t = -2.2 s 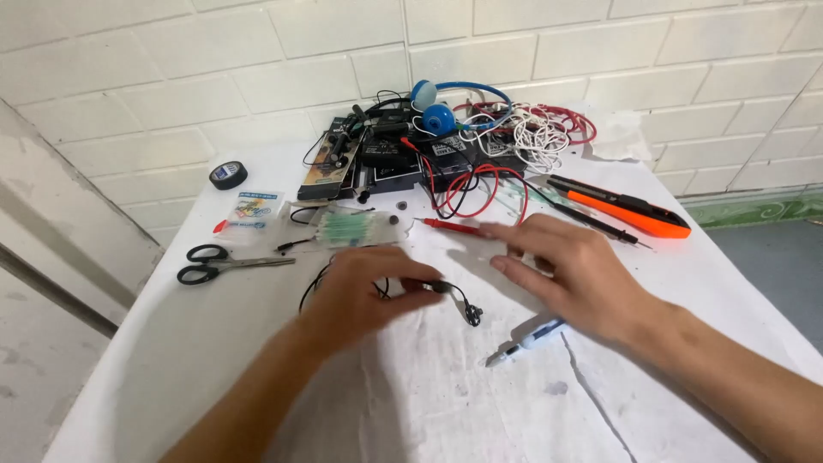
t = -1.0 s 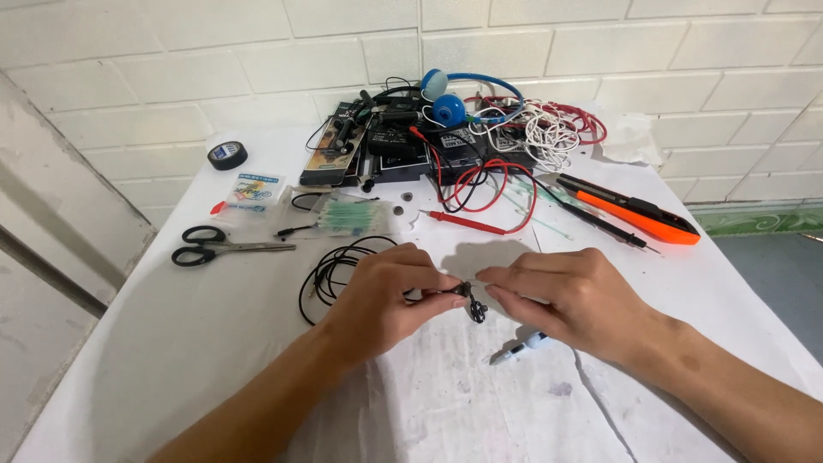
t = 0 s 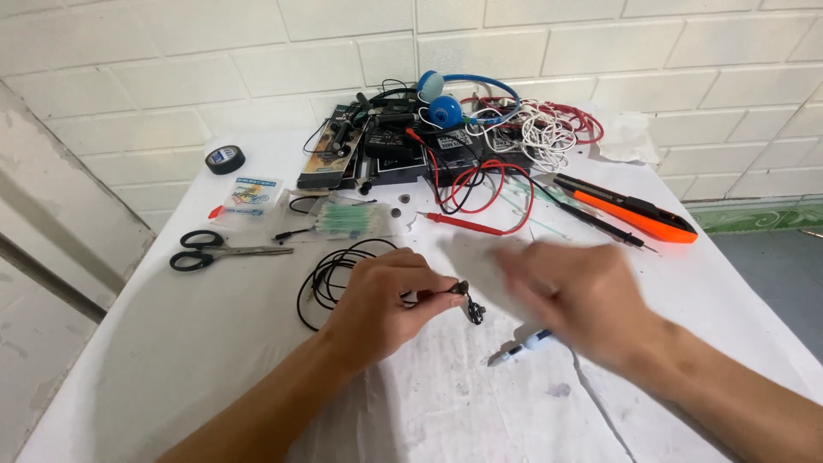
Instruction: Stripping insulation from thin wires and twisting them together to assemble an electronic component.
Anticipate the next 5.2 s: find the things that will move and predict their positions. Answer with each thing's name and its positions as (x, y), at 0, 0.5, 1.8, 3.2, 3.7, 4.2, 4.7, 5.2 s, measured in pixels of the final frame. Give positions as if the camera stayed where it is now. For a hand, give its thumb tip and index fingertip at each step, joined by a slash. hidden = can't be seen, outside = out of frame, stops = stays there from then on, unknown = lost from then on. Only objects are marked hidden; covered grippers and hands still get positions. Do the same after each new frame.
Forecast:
metal tweezers: (521, 273) (500, 278) (503, 270) (498, 279) (505, 266) (498, 274) (515, 260) (497, 275)
left hand: (455, 295)/(458, 284) (453, 291)/(458, 279) (446, 273)/(446, 263) (455, 283)/(454, 277) (448, 275)/(447, 271) (455, 281)/(451, 278) stops
right hand: (508, 278)/(508, 280) (493, 284)/(481, 265) (498, 282)/(487, 265) (491, 286)/(482, 271) (498, 275)/(488, 254) (494, 280)/(481, 263) (516, 266)/(496, 250) (493, 285)/(481, 267)

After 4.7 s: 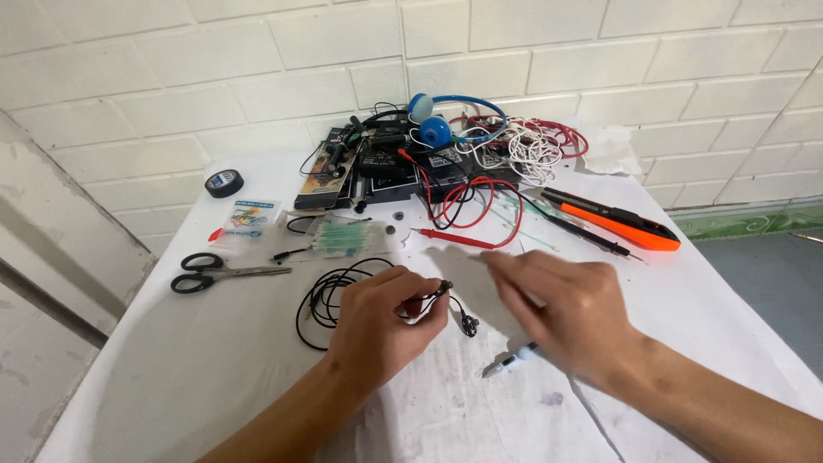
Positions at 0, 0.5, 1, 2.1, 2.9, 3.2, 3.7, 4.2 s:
metal tweezers: (502, 271) (485, 286) (488, 285) (484, 287) (494, 277) (486, 285) (502, 272) (486, 290)
right hand: (503, 277)/(484, 262) (482, 296)/(469, 278) (491, 292)/(473, 275) (483, 296)/(472, 278) (491, 290)/(477, 268) (480, 295)/(470, 275) (502, 278)/(485, 264) (481, 297)/(469, 281)

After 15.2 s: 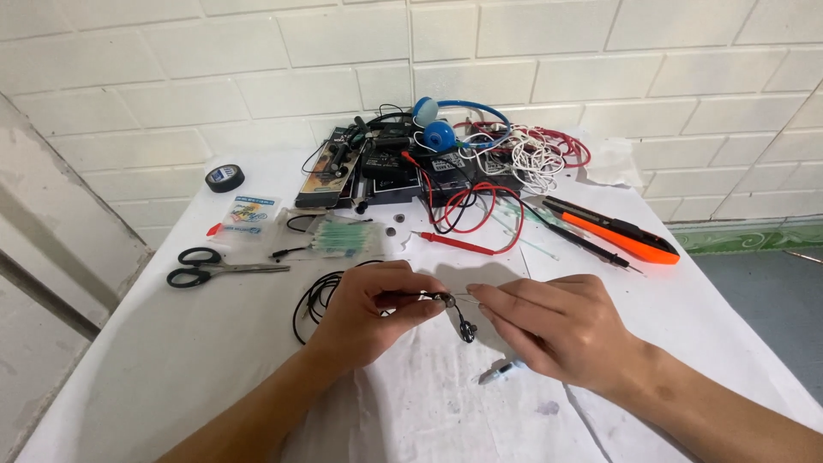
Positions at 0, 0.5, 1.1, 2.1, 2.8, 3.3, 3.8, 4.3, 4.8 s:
black wired earphones: (409, 295) (408, 301) (396, 303) (409, 300) (413, 316) stops
metal tweezers: (486, 301) (483, 306) (542, 280) (503, 287) stops
green cotton swab: hidden hidden hidden (612, 349) (507, 274) (509, 279) (502, 296) (501, 291) (507, 296)
left hand: (443, 308)/(448, 294) (447, 312)/(446, 300) (418, 289)/(421, 276) (446, 307)/(450, 289) (471, 322)/(465, 312) stops
right hand: (498, 312)/(475, 295) (496, 319)/(470, 301) (534, 270)/(512, 262) (602, 336)/(606, 329) (505, 306)/(500, 283) (506, 293)/(509, 283) (494, 306)/(488, 301) (498, 298)/(486, 303) (493, 314)/(493, 301)

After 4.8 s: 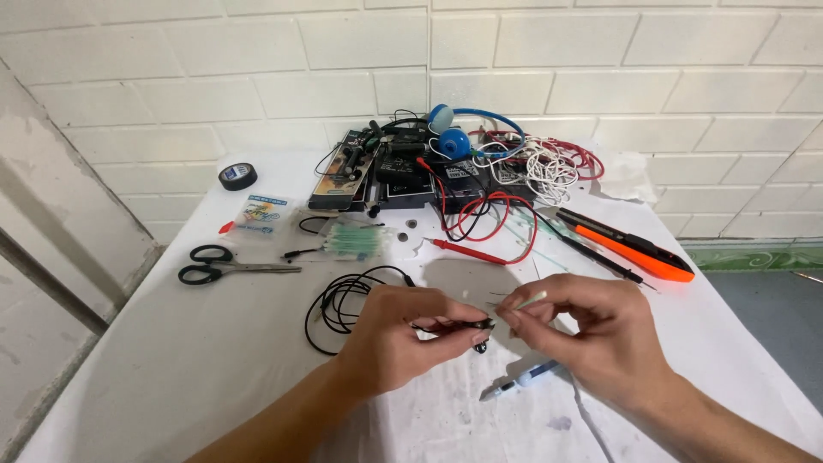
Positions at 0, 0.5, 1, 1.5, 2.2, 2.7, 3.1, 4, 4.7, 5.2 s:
black wired earphones: (424, 327) (424, 326) (422, 321) (426, 324) (427, 324) (424, 322) (425, 325) (420, 302) (415, 317) (428, 327)
green cotton swab: (522, 306) (522, 308) (535, 286) (516, 307) (519, 312) (521, 301) (526, 287) (517, 279) (524, 275) (520, 303)
left hand: (486, 335)/(485, 322) (483, 333)/(485, 319) (479, 324)/(478, 317) (482, 330)/(482, 316) (480, 328)/(480, 315) (477, 327)/(478, 310) (481, 329)/(481, 317) (448, 304)/(450, 300) (478, 362)/(468, 336) (496, 346)/(482, 331)
right hand: (508, 324)/(507, 311) (510, 322)/(507, 308) (520, 303)/(524, 290) (504, 324)/(503, 313) (507, 323)/(504, 315) (511, 316)/(507, 304) (518, 300)/(521, 296) (509, 289)/(509, 285) (515, 288)/(517, 282) (510, 318)/(516, 317)

